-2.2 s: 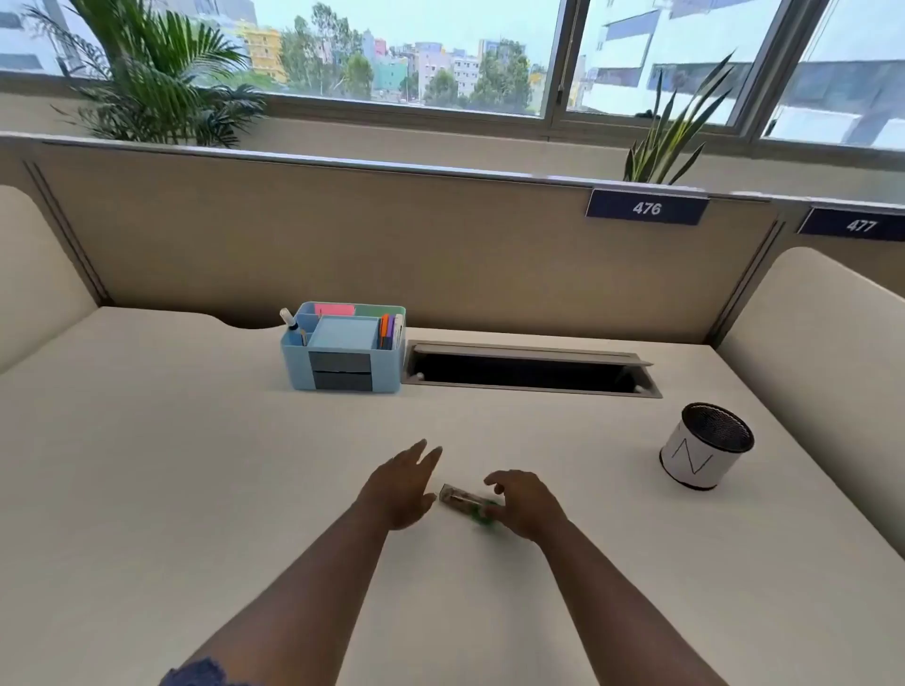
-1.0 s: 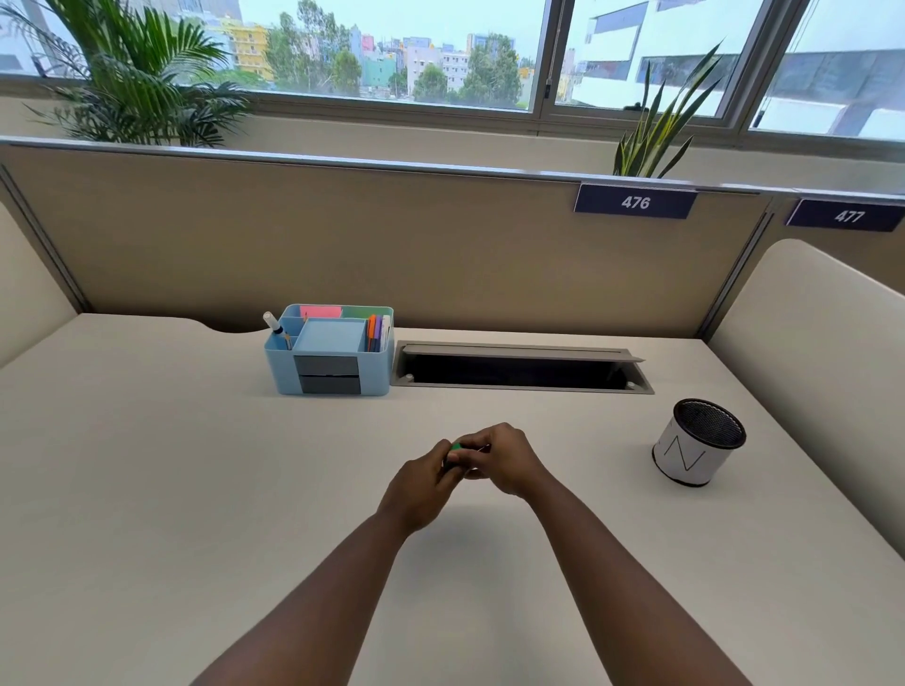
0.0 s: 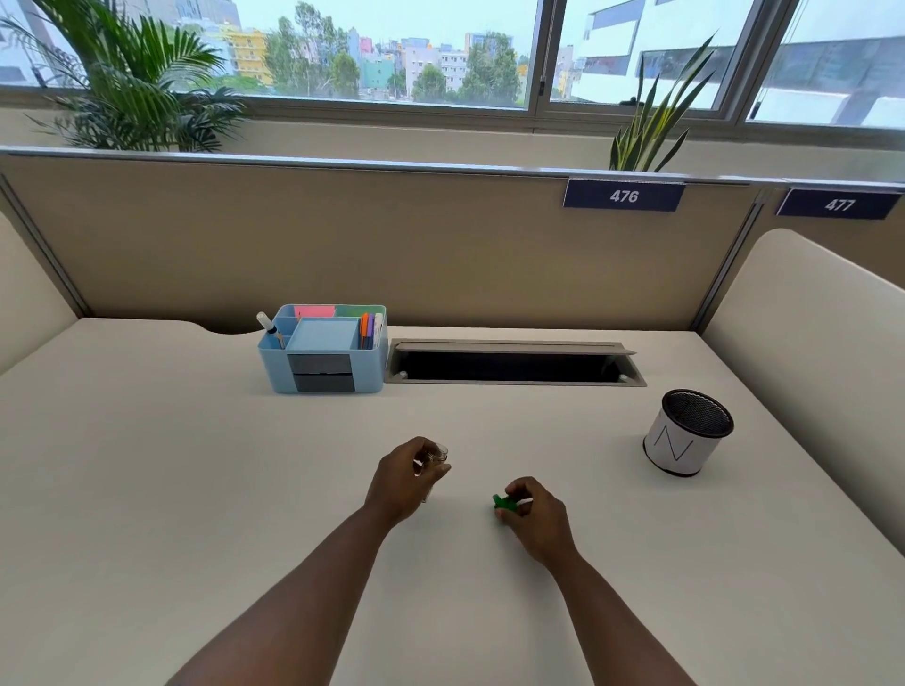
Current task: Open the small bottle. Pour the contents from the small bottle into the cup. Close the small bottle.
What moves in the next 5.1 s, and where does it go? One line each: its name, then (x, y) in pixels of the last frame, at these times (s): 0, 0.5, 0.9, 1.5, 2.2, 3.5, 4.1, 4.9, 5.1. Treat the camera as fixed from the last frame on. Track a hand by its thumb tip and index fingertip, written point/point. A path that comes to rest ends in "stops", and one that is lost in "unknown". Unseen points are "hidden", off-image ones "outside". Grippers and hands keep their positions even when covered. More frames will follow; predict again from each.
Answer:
small clear bottle: (440, 455) (473, 462) (573, 440) (727, 410) (731, 419) (550, 378) (479, 377) (477, 372) (490, 375)
green bottle cap: (505, 504) (514, 514) (514, 514) (514, 514) (514, 514) (514, 514) (509, 502) (538, 371) (532, 338)
left hand: (445, 463)/(443, 456) (484, 452)/(479, 437) (580, 430)/(575, 417) (660, 465)/(667, 411) (651, 467)/(687, 417) (558, 383)/(552, 374) (489, 377)/(487, 366) (482, 368)/(496, 373) (493, 376)/(506, 375)
right hand: (497, 515)/(504, 498) (521, 490)/(526, 474) (580, 456)/(567, 446) (730, 428)/(742, 426) (738, 429)/(743, 402) (563, 431)/(557, 435) (507, 513)/(496, 498) (524, 368)/(531, 361) (537, 335)/(532, 317)

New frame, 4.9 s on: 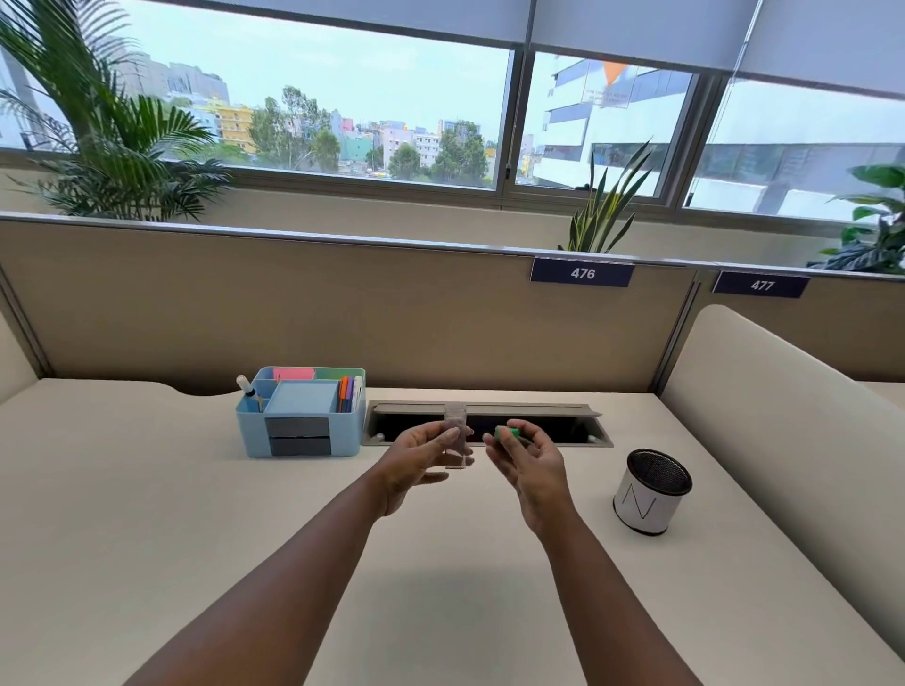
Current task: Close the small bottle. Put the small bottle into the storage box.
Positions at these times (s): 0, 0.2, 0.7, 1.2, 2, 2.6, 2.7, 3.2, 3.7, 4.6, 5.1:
small clear bottle: (455, 436) (468, 439) (466, 429) (462, 440) (466, 452) (476, 454) (475, 455) (475, 447) (463, 451) (338, 399) (260, 380)
green bottle cap: (512, 434) (506, 403) (484, 412) (483, 433) (493, 452) (503, 444) (501, 445) (498, 444) (485, 445) (358, 393) (277, 369)
left hand: (460, 432)/(474, 436) (471, 440)/(483, 439) (467, 432)/(480, 433) (465, 440)/(474, 445) (478, 457)/(480, 461) (488, 436)/(494, 468) (489, 441)/(495, 466) (489, 453)/(489, 453) (479, 458)/(481, 451) (237, 445)/(236, 399) (242, 458)/(241, 403)
right hand: (499, 431)/(505, 424) (511, 401)/(505, 384) (488, 415)/(485, 397) (491, 445)/(485, 422) (495, 448)/(492, 446) (507, 465)/(502, 435) (506, 461)/(503, 435) (500, 450)/(495, 437) (486, 454)/(485, 437) (358, 397)/(357, 383) (278, 377)/(274, 364)

